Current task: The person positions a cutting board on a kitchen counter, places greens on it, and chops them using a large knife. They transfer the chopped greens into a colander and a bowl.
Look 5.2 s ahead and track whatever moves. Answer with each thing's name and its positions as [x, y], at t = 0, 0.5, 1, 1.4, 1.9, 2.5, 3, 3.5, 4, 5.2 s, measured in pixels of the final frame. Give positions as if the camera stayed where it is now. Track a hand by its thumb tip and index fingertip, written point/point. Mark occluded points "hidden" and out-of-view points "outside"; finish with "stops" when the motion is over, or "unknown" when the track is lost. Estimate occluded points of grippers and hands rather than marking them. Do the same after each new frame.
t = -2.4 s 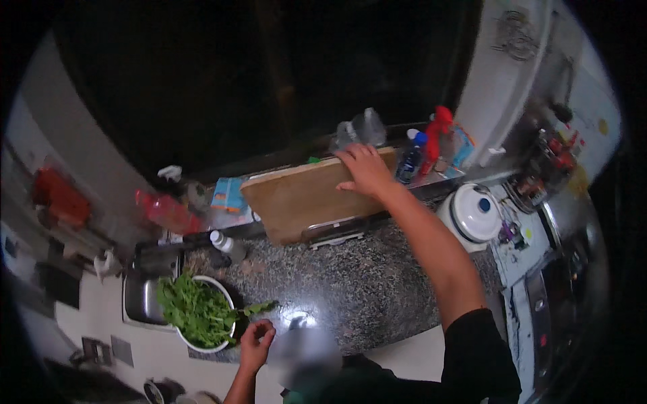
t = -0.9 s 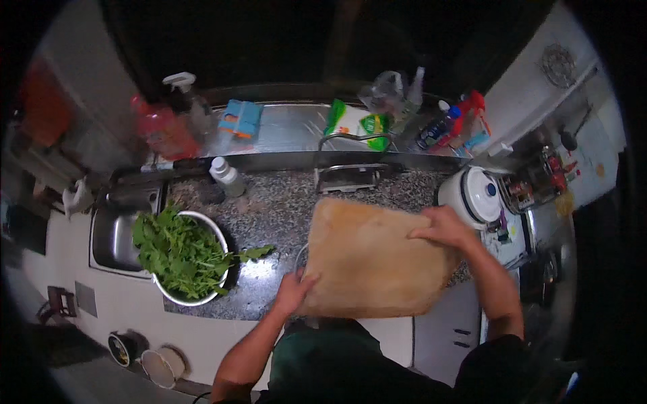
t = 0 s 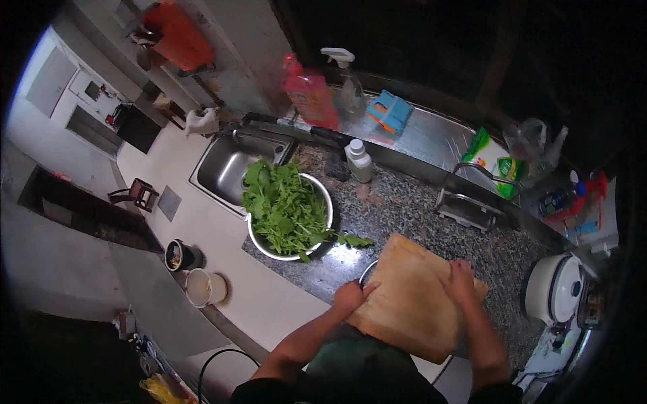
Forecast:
left hand: [377, 284]/[358, 294] [318, 284]/[316, 286] [305, 209]/[281, 217] [301, 216]/[287, 212] [272, 232]/[264, 225] [251, 270]/[248, 273] [281, 290]/[290, 288] outside/[434, 402] outside [295, 386]/[299, 381]
right hand: [440, 278]/[450, 265] [408, 294]/[420, 277] [334, 289]/[347, 269] [360, 310]/[371, 294] [354, 252]/[367, 240] [360, 273]/[365, 274] [350, 341]/[351, 342] outside unknown

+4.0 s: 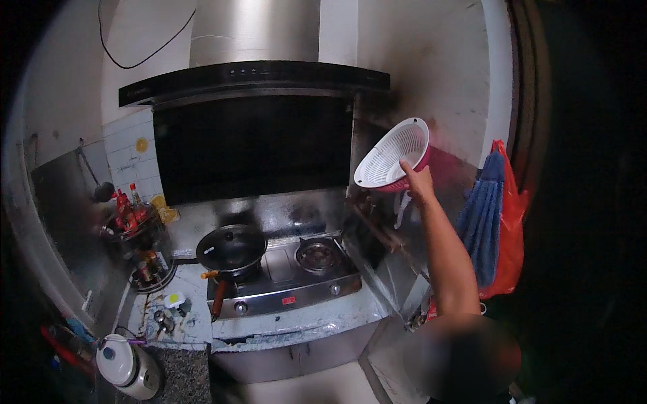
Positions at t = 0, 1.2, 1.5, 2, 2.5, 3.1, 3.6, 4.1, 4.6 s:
white and red plastic colander: [393, 156] outside outside outside stops
left hand: [298, 347]/[293, 341] outside outside unknown
right hand: [403, 167]/[419, 166] outside outside outside unknown

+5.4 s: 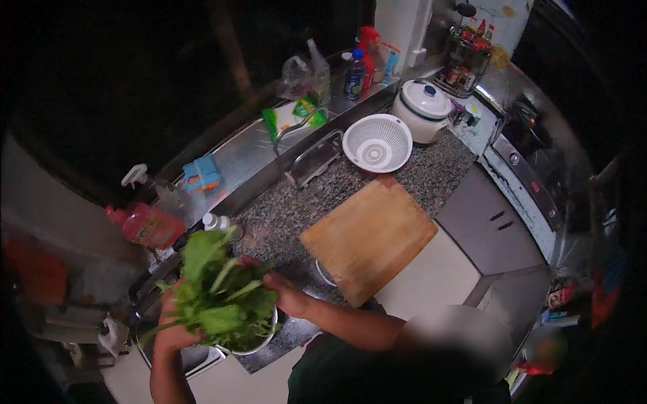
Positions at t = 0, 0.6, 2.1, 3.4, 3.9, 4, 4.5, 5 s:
bunch of leafy greens: [217, 291] [349, 244] [346, 249] [352, 248] [351, 248] [352, 248] [354, 244] [357, 245]
large black-handled knife: hidden hidden hidden [388, 215] [396, 234] [388, 226] [396, 235] [396, 216]
left hand: [214, 326]/[205, 293] [378, 247]/[367, 227] [399, 224]/[385, 207] [388, 244]/[375, 219] [386, 253]/[369, 222] [386, 254]/[370, 223] [387, 255]/[363, 222] [382, 243]/[359, 209]
right hand: [266, 276]/[247, 261] [397, 247]/[389, 247] [364, 98]/[357, 87] [411, 239]/[410, 224] [416, 260]/[415, 249] [408, 255]/[407, 244] [414, 263]/[415, 254] [414, 244]/[414, 232]

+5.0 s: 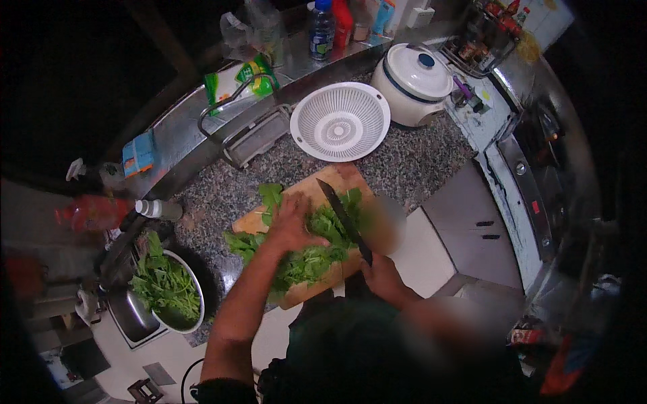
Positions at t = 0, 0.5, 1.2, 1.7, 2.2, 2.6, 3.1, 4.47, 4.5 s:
large black-handled knife: [345, 219] [336, 245] [331, 227] [316, 231] [319, 258] [299, 231] [315, 266] [295, 244] [298, 244]
left hand: [325, 247]/[306, 199] [320, 267]/[294, 222] [318, 265]/[295, 230] [320, 264]/[298, 229] [308, 272]/[284, 228] [310, 270]/[288, 235] [305, 281]/[282, 242] [298, 273]/[275, 249] [298, 273]/[273, 248]
right hand: [359, 260]/[363, 243] [351, 280]/[356, 267] [347, 269]/[353, 254] [334, 269]/[340, 260] [336, 293]/[344, 283] [321, 269]/[327, 260] [331, 301]/[342, 289] [312, 274]/[319, 264] [313, 276]/[321, 265]

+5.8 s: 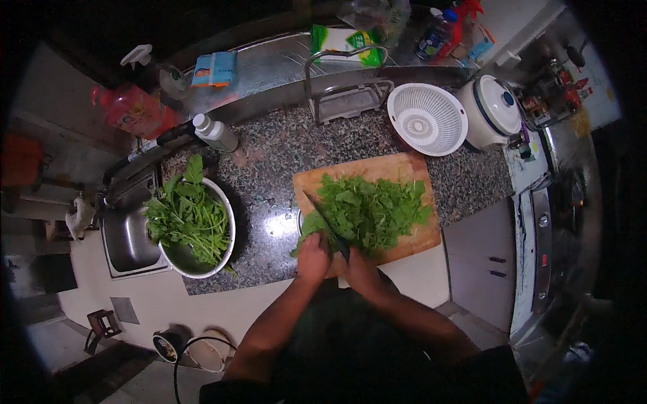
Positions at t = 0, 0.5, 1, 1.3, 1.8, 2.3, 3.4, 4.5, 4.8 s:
large black-handled knife: [327, 224] [328, 244] [324, 235] [350, 243] [352, 236] [327, 230] [354, 230] [444, 192] [444, 192]
left hand: [327, 250]/[323, 235] [323, 258]/[307, 229] [315, 251]/[313, 243] [318, 240]/[313, 229] [326, 246]/[312, 224] [325, 251]/[323, 242] [325, 263]/[317, 247] [354, 240]/[322, 215] [367, 225]/[346, 203]
right hand: [345, 264]/[353, 252] [349, 282]/[358, 271] [344, 272]/[351, 259] [363, 280]/[373, 271] [358, 273]/[366, 268] [348, 265]/[356, 255] [374, 273]/[381, 262] [420, 214]/[436, 196] [375, 218]/[385, 195]

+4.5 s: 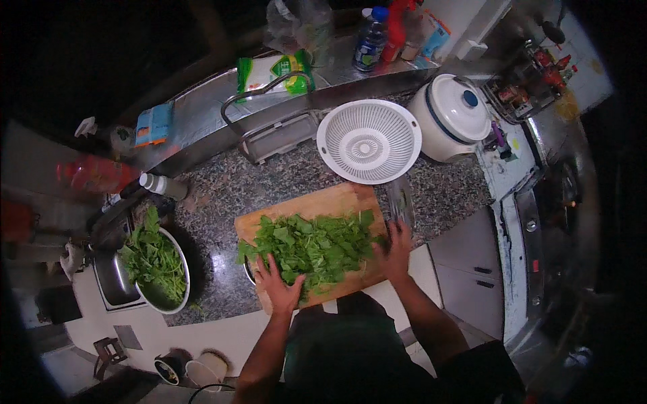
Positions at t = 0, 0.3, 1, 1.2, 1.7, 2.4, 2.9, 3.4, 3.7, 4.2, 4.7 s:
bunch of leafy greens: [313, 247] [304, 244] [296, 236] [339, 191] [366, 145] stops
left hand: [302, 276]/[267, 255] [312, 262]/[288, 242] [302, 258]/[295, 246] [344, 211]/[336, 194] [355, 138]/[342, 135] [274, 238]/[252, 219] [277, 272]/[270, 251] [261, 262]/[254, 244] [261, 269]/[255, 253] [279, 296]/[267, 277] [287, 276]/[264, 253]
right hand: [373, 244]/[390, 223] [319, 255]/[329, 230] [310, 257]/[311, 246] [356, 212]/[356, 200] [375, 141]/[379, 134] [330, 226]/[332, 206] [300, 244]/[298, 226] [291, 247]/[286, 230] [325, 279]/[327, 246] [288, 286]/[276, 268] [314, 249]/[312, 236]

